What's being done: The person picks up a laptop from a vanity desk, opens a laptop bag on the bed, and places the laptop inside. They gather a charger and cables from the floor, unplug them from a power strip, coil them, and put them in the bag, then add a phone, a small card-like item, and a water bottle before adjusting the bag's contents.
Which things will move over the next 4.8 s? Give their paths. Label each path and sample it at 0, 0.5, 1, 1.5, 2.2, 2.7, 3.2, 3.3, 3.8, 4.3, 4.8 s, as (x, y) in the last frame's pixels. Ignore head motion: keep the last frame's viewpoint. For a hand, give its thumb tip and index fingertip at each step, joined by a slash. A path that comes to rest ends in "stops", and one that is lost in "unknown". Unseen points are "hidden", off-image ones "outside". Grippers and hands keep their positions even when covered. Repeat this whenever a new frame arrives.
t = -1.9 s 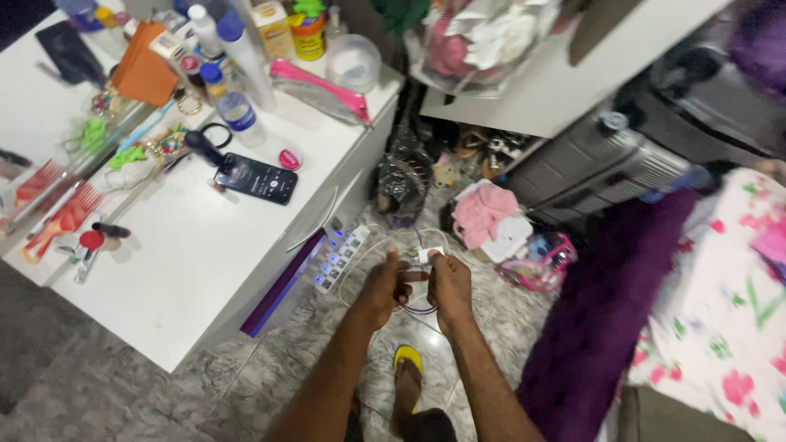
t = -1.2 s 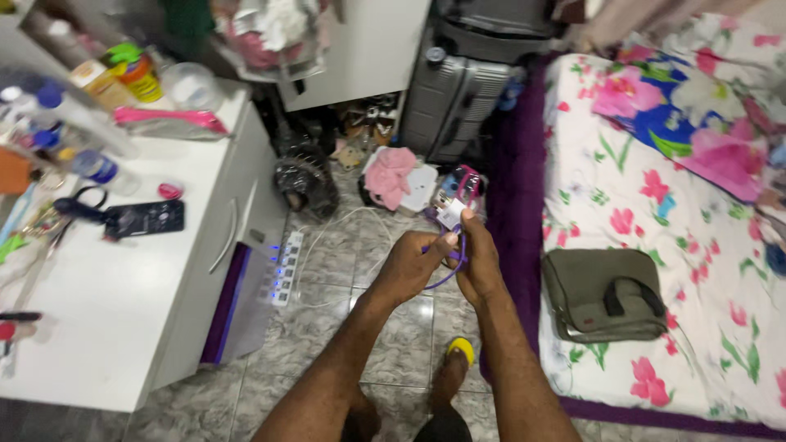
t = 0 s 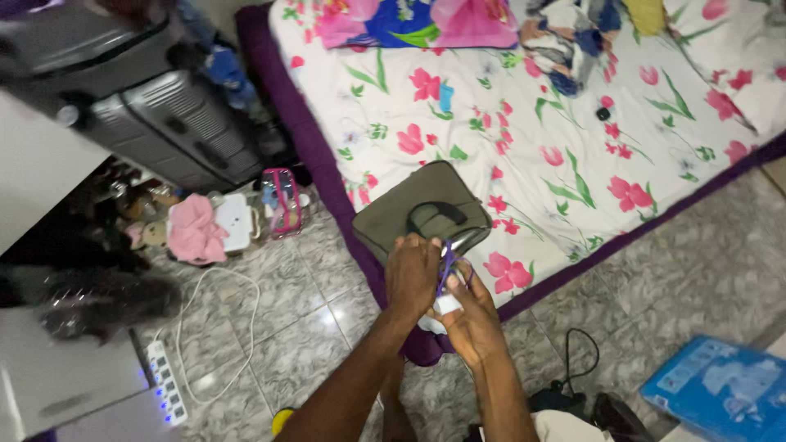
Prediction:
white charger with purple cable: (447, 289) (509, 275) (474, 245) (423, 183) (425, 184) hidden hidden hidden hidden hidden hidden
left hand: (437, 241)/(435, 257) (501, 241)/(502, 246) (433, 197)/(431, 200) (381, 123)/(389, 136) (401, 156)/(405, 167) (445, 219)/(449, 229) (319, 263)/(331, 266) (274, 288)/(289, 286) outside outside outside
right hand: (453, 281)/(448, 255) (514, 275)/(518, 256) (471, 246)/(473, 234) (421, 183)/(427, 172) (437, 192)/(434, 179) (467, 231)/(462, 227) (407, 243)/(409, 228) (375, 257)/(374, 241) (112, 440)/(92, 420) outside outside

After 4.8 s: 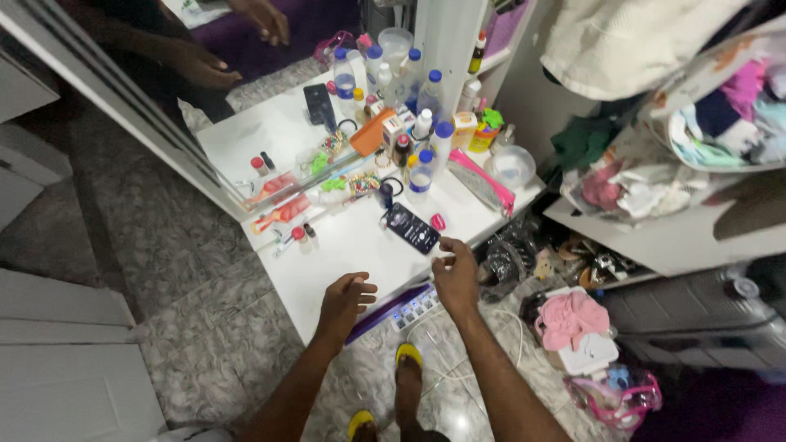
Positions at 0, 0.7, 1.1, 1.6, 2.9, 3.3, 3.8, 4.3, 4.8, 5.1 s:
clear water bottle with blue cap and label: (421, 176) (429, 184) (443, 179) (524, 280) outside outside outside outside outside hidden
left hand: (358, 281)/(367, 277) (394, 224)/(402, 221) (394, 227)/(401, 224) (449, 265)/(443, 248) outside outside outside outside outside outside
right hand: (437, 262)/(442, 241) (425, 179)/(431, 160) (449, 181)/(458, 163) (546, 283)/(565, 271) outside outside outside outside outside outside

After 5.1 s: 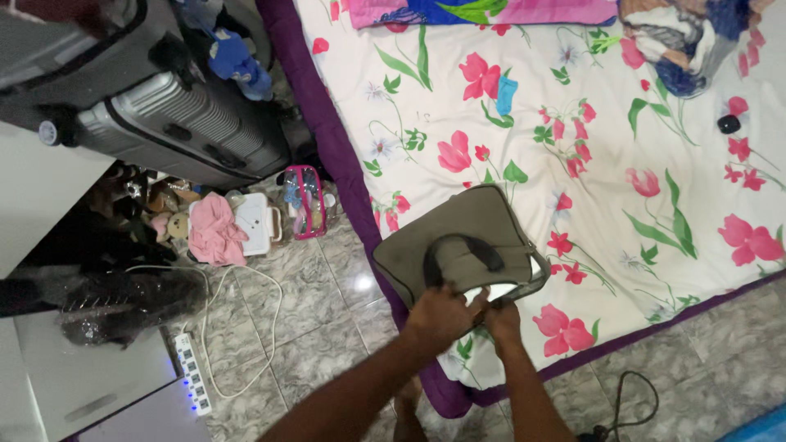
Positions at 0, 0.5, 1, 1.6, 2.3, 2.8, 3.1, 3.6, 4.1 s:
olive green laptop bag: (459, 252) (452, 266) (451, 273) (394, 362) stops
left hand: (455, 321)/(480, 291) (440, 364)/(458, 340) (384, 404)/(395, 371) outside outside unknown
right hand: (484, 302)/(485, 300) (473, 296)/(471, 285) (482, 312)/(483, 300) (353, 407)/(351, 391) outside unknown

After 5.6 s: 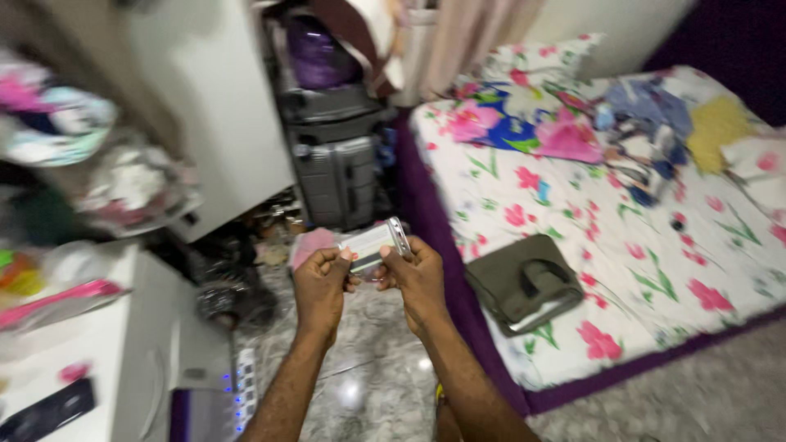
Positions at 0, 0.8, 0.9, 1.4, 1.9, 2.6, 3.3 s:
olive green laptop bag: (524, 284) (530, 264) (529, 264) (539, 260) (539, 258) (536, 261) (533, 271)
card in clear plastic holder: (372, 246) (581, 230) (576, 227) (566, 261) (548, 272) (542, 282) hidden
left hand: (347, 250)/(352, 255) (533, 271)/(522, 259) (539, 279)/(532, 269) (544, 276)/(547, 273) (543, 284)/(531, 269) (546, 288)/(538, 287) (543, 302)/(534, 289)
right hand: (385, 247)/(386, 249) (584, 246)/(582, 247) (578, 242)/(577, 245) (569, 275)/(577, 277) (550, 279)/(555, 279) (548, 285)/(546, 284) (551, 280)/(555, 274)

